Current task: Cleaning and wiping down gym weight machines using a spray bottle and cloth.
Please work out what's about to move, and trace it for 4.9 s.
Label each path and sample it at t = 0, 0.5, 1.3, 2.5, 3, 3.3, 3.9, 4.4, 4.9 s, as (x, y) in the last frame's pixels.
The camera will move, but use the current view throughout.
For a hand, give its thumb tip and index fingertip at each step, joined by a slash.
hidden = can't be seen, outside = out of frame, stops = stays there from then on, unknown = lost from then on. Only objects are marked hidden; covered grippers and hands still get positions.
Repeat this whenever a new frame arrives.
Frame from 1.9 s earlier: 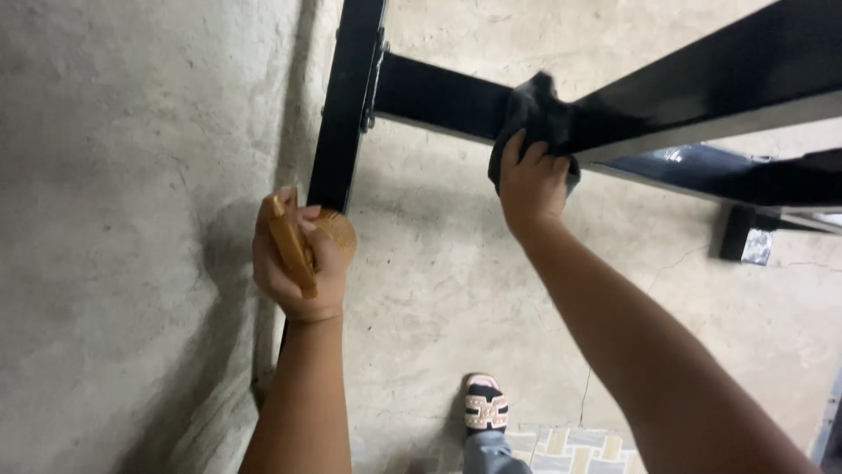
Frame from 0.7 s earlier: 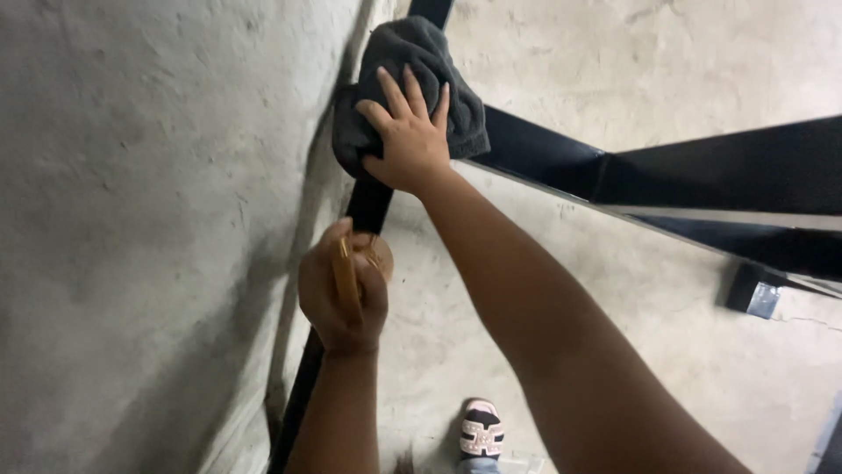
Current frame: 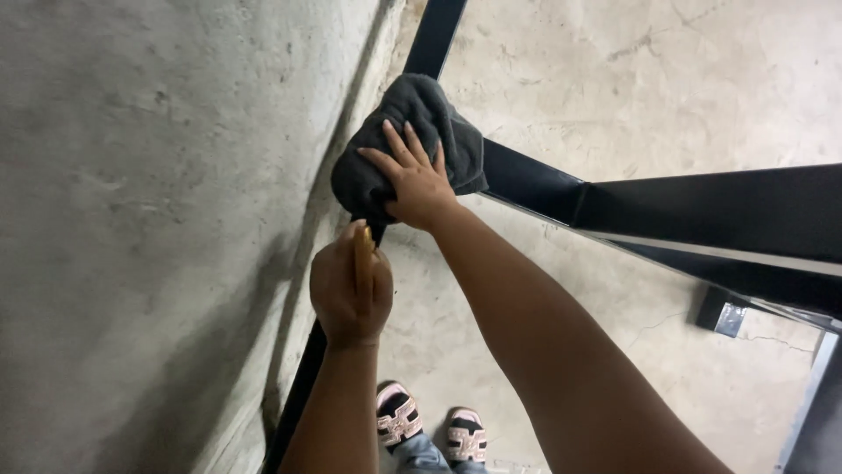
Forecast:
gold spray bottle: (364, 263) (408, 222) (451, 123) (442, 178) (449, 199) (460, 209) (476, 258) (424, 274) (397, 347)
dark gray cloth: (410, 138) (421, 148) outside (455, 46) (454, 111) (532, 152) (562, 175) (582, 156) (522, 276)
left hand: (374, 248)/(361, 224) (418, 212)/(406, 175) (466, 118)/(448, 83) (454, 160)/(441, 133) (458, 182)/(450, 151) (469, 199)/(461, 169) (489, 244)/(483, 216) (435, 255)/(424, 227) (413, 326)/(394, 298)
right hand: (385, 210)/(361, 153) (399, 200)/(385, 165) (480, 19)/outside (443, 103)/(431, 57) (448, 170)/(435, 127) (544, 199)/(528, 157) (561, 217)/(550, 171) (587, 217)/(571, 170) (544, 287)/(546, 248)

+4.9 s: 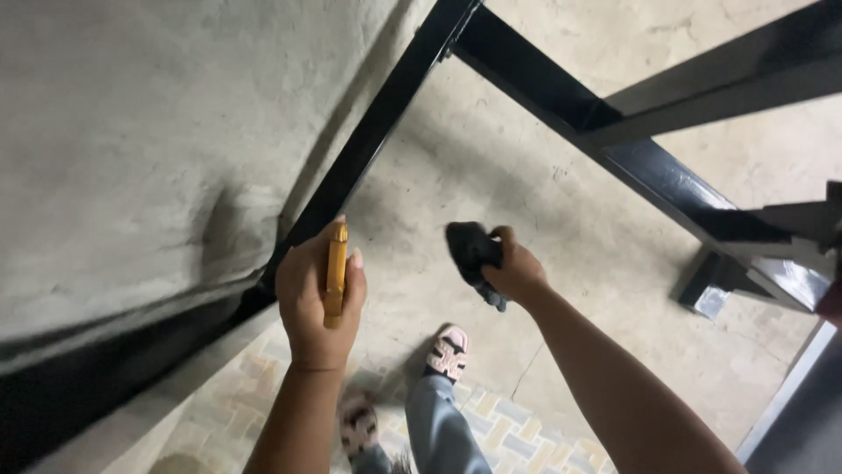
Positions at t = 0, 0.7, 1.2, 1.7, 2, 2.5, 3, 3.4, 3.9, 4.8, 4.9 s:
gold spray bottle: (337, 270) (299, 353) (266, 435) outside outside outside outside outside hidden hidden hidden
dark gray cloth: (475, 259) (421, 301) (390, 337) (416, 343) (397, 339) outside outside outside hidden hidden hidden
left hand: (354, 255)/(337, 224) (323, 331)/(296, 300) (284, 411)/(258, 379) outside outside outside outside unknown
right hand: (493, 269)/(498, 234) (441, 300)/(439, 277) (405, 343)/(412, 322) (434, 361)/(432, 334) (423, 366)/(430, 316) outside outside unknown

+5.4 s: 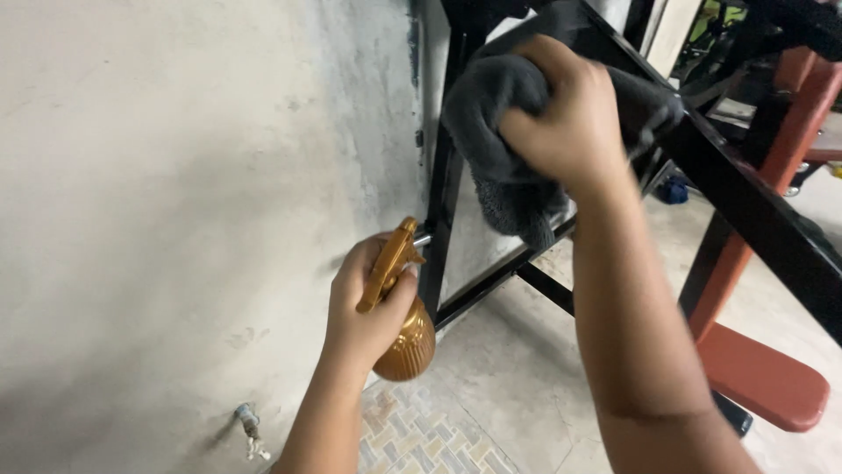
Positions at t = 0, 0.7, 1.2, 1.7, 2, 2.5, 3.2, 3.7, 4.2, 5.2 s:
gold spray bottle: (399, 305) (291, 302) (251, 320) (252, 320) (248, 330) (218, 314) (259, 294) (261, 294) (193, 327) (101, 425)
dark gray cloth: (526, 125) (331, 164) (405, 155) (379, 164) (248, 199) (213, 182) (285, 180) (370, 198) (350, 181) (186, 328)
left hand: (411, 272)/(404, 242) (275, 264)/(260, 246) (237, 277)/(198, 242) (245, 277)/(205, 242) (222, 292)/(184, 247) (193, 277)/(154, 253) (246, 260)/(202, 232) (253, 260)/(213, 231) (177, 291)/(134, 268) (79, 382)/(36, 371)
right hand: (521, 102)/(535, 47) (301, 210)/(286, 153) (359, 146)/(382, 104) (365, 161)/(377, 124) (229, 200)/(215, 132) (174, 136)/(179, 159) (285, 179)/(272, 133) (337, 173)/(371, 146) (247, 177)/(253, 162) (175, 348)/(156, 338)

